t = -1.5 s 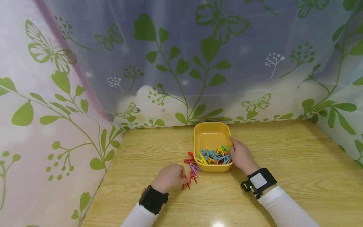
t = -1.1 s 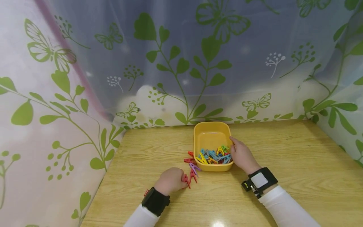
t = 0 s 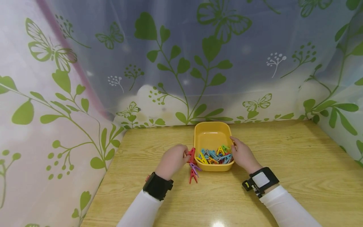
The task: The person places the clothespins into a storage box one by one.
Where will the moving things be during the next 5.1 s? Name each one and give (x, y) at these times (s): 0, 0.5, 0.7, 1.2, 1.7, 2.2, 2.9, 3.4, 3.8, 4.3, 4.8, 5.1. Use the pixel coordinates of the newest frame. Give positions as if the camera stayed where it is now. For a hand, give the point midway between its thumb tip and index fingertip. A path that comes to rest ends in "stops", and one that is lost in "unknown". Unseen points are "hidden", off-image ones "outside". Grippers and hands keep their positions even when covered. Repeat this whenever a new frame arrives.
red clothespin: (192, 154) (202, 152) (204, 154) (207, 153) stops
red clothespin: (193, 177) (193, 177) (193, 177) (193, 177) (193, 177) (193, 175) (187, 173) (184, 150) (196, 149) (202, 149) (203, 151) (202, 147)
left hand: (188, 156) (198, 152) (200, 154) (200, 153) (191, 157) (189, 175) (182, 172) (179, 153) (191, 150) (197, 151) stops

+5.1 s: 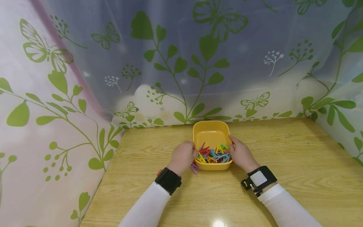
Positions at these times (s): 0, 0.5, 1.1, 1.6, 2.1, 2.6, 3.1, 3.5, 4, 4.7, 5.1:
purple clothespin: (194, 168) (194, 168) (193, 170) (188, 170) (191, 150) (198, 153) (206, 155) stops
left hand: (195, 150) (191, 162) (194, 169) (188, 166) (192, 149) (206, 153) (205, 154) (188, 149) (185, 156) (192, 160) (189, 162)

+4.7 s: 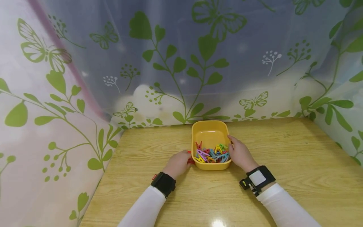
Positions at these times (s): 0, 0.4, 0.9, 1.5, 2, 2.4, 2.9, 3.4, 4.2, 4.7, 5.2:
red clothespin: (190, 161) (187, 163) (189, 146) (203, 152) (213, 157) stops
red clothespin: (189, 153) (189, 153) (189, 153) (189, 153) (189, 153) (189, 153) (189, 153) (188, 153) (188, 153) (188, 155) (192, 145)
left hand: (191, 160) (188, 162) (190, 146) (209, 153) (210, 156) (200, 148) (187, 147) (189, 152) (191, 151) (189, 152) (194, 143)

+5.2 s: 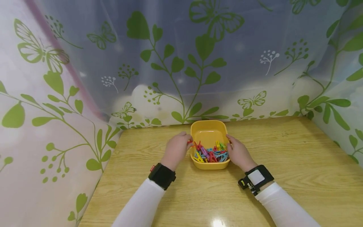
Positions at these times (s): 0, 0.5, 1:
red clothespin: (191, 144) (205, 149) hidden
left hand: (192, 143) (206, 148) unknown

